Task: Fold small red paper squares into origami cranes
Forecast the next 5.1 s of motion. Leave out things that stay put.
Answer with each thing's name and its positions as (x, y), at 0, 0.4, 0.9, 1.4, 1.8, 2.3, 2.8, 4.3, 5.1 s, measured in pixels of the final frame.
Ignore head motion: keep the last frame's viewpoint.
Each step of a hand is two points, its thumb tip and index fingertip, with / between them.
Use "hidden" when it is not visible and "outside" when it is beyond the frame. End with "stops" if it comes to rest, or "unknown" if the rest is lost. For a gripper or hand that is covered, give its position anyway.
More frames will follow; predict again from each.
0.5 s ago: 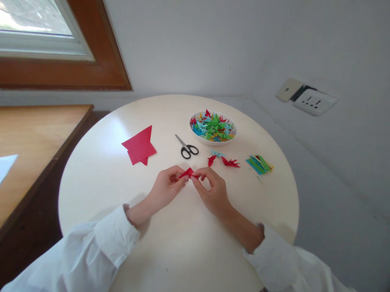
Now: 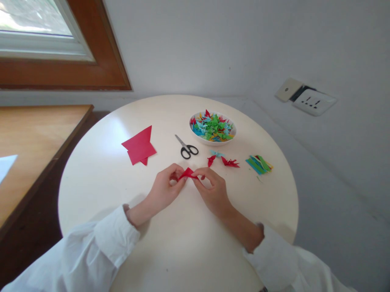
partly folded red paper crane: (188, 173) (184, 175) (183, 175) (180, 177) (179, 177) (181, 177) (181, 179) (180, 176) (179, 176)

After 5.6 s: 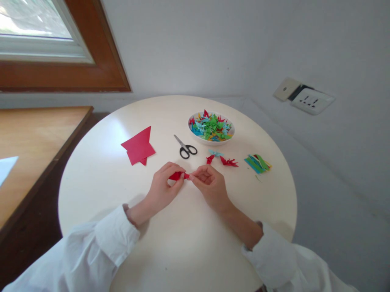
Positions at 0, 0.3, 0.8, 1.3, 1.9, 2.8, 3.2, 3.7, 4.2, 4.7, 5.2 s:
partly folded red paper crane: (179, 176) (180, 179) (183, 178) (187, 178) (187, 176) (188, 173) (189, 173) (188, 173) (187, 173) (189, 177) (188, 176)
left hand: (182, 175)/(186, 176) (184, 178)/(188, 179) (185, 182)/(190, 178) (191, 182)/(191, 174) (186, 178)/(185, 178) (189, 178)/(184, 172) (187, 178)/(184, 172) (188, 173)/(182, 170) (186, 172)/(181, 170) (184, 178)/(185, 176) (185, 179)/(186, 176)
right hand: (189, 176)/(196, 175) (187, 179)/(193, 175) (191, 177)/(193, 175) (192, 176)/(194, 174) (193, 176)/(194, 173) (191, 176)/(187, 176) (192, 176)/(187, 179) (191, 176)/(185, 178) (191, 178)/(183, 179) (193, 176)/(194, 174) (191, 179)/(190, 181)

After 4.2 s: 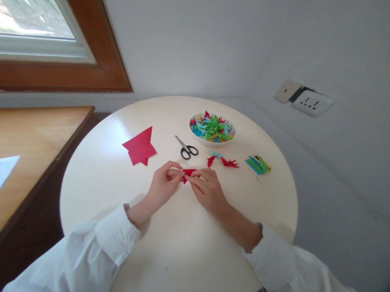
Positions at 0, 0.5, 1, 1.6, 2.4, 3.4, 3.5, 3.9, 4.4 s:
left hand: (187, 172)/(182, 170) (185, 178)/(186, 176) (186, 180)/(187, 177) (192, 179)/(188, 177) (192, 177)/(189, 179) (190, 176)/(188, 181) stops
right hand: (192, 179)/(184, 179) (194, 177)/(195, 174) (192, 180)/(191, 181) (192, 178)/(191, 180) (191, 178)/(190, 179) (190, 178)/(192, 179) (189, 178)/(192, 179) (191, 176)/(189, 180) (191, 176)/(190, 182)

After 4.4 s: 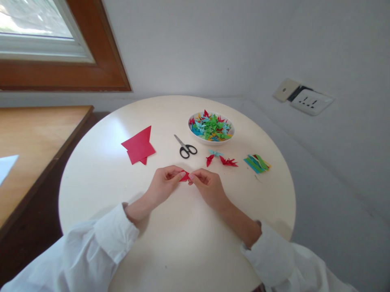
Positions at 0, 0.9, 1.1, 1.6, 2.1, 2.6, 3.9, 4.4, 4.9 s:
partly folded red paper crane: (186, 176) (188, 174) (189, 176) (191, 175) stops
right hand: (190, 175)/(189, 181) (191, 173)/(193, 182) (191, 174)/(194, 183) (193, 171)/(197, 181) (189, 178)/(190, 171) (191, 177)/(191, 175) stops

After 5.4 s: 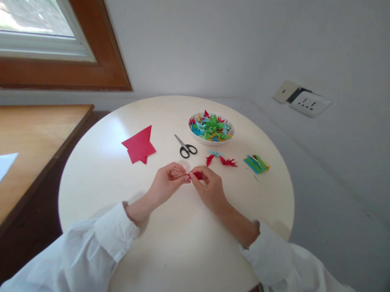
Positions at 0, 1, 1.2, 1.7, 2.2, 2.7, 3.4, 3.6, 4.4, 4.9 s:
partly folded red paper crane: (195, 175) (190, 176) (188, 171) (186, 171) (182, 170) (181, 173) (178, 173) (177, 172) stops
left hand: (192, 177)/(185, 174) (190, 175)/(183, 173) (188, 171)/(180, 170) (188, 171)/(179, 171) (183, 175)/(183, 166) (183, 175)/(184, 173) (184, 174)/(185, 174) (183, 174)/(185, 173) (184, 171)/(181, 169) (183, 172)/(185, 165)

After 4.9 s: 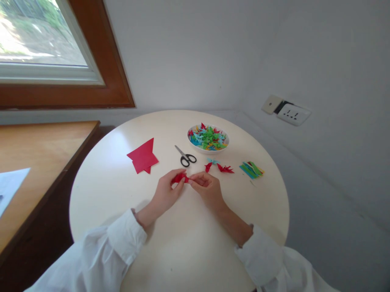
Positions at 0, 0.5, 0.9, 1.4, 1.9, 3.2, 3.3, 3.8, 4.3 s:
partly folded red paper crane: (180, 178) (181, 179) (180, 178) (182, 179) (183, 182) (188, 186) stops
left hand: (185, 179)/(187, 173) (184, 179)/(187, 177) (183, 178)/(186, 178) (183, 181)/(188, 179) (185, 180)/(188, 180) (190, 183)/(189, 190) (190, 182)/(189, 188) (187, 186)/(188, 192) (185, 186)/(187, 193)

